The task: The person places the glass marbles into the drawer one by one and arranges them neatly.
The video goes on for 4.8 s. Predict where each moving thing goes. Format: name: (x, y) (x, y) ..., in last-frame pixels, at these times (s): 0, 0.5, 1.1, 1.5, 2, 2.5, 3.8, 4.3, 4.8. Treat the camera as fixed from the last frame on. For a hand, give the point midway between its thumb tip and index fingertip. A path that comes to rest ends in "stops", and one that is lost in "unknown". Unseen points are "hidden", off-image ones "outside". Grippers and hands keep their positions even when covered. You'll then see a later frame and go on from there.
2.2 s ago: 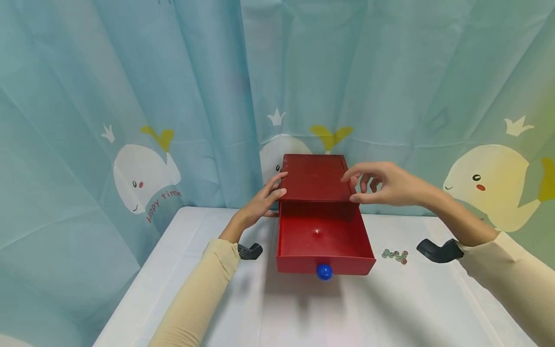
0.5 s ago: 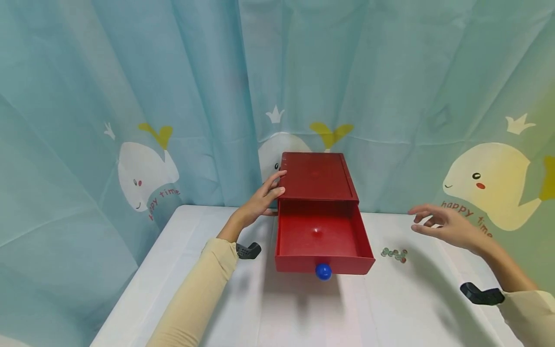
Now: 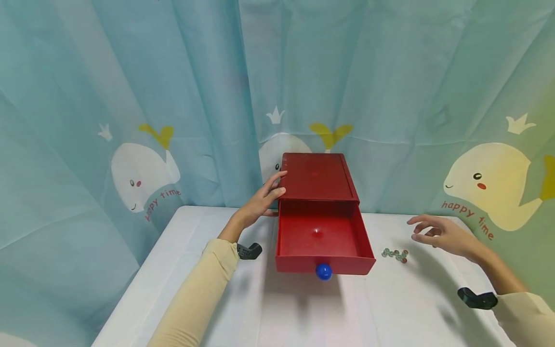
amber-red glass marble: (405, 252) (405, 252) (405, 252) (405, 252) (404, 252) (404, 252) (410, 242) (407, 224) (404, 204)
right hand: (413, 232) (410, 242) (408, 252) (407, 254) (406, 256) (406, 257) (412, 247) (410, 229) (407, 210)

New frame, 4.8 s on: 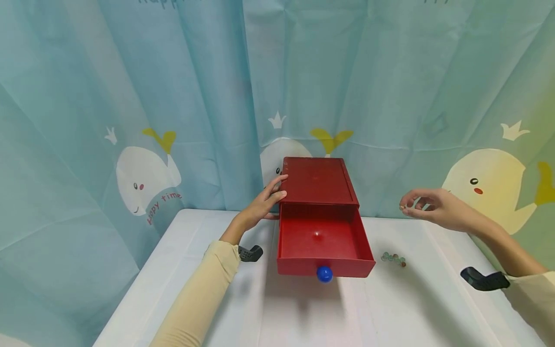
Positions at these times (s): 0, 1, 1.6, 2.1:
amber-red glass marble: (402, 207) (396, 184) (386, 179) (361, 182)
right hand: (406, 214) (401, 190) (390, 186) (365, 188)

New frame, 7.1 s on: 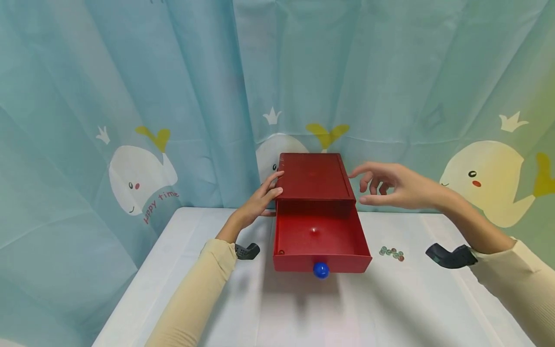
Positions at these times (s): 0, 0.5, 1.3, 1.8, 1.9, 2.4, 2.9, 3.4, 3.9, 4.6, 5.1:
right hand: (357, 192) (378, 200) (404, 219) (410, 236) (410, 239) (408, 252) (404, 260) stops

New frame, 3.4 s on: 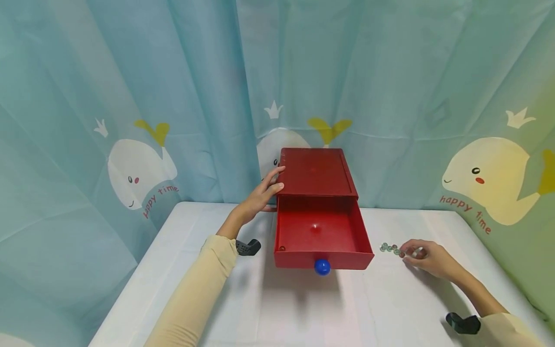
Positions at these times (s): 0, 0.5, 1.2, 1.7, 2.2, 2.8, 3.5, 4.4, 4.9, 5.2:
red-swirled glass marble: (401, 255) (402, 256) (402, 256) (402, 254) (403, 252) (401, 241) (404, 226) (405, 200) (401, 182) (393, 178)
right hand: (403, 258) (403, 259) (403, 259) (403, 260) (404, 255) (403, 244) (405, 231) (408, 206) (404, 189) (396, 184)

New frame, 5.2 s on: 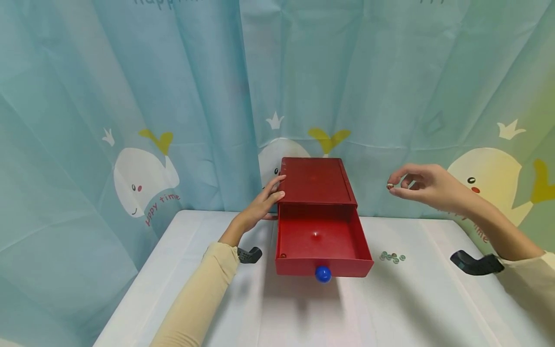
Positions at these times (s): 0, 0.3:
red-swirled glass marble: (390, 186) (377, 181)
right hand: (394, 193) (380, 188)

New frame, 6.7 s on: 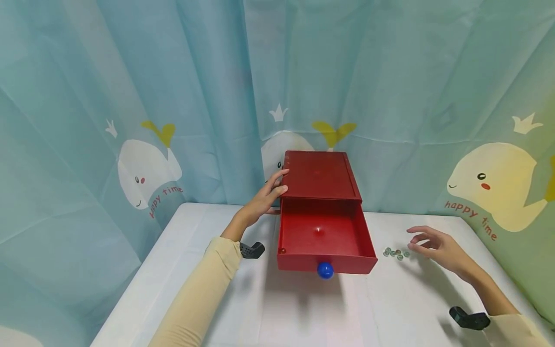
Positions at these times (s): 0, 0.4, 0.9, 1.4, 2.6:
right hand: (411, 241) (410, 246) (406, 256) stops

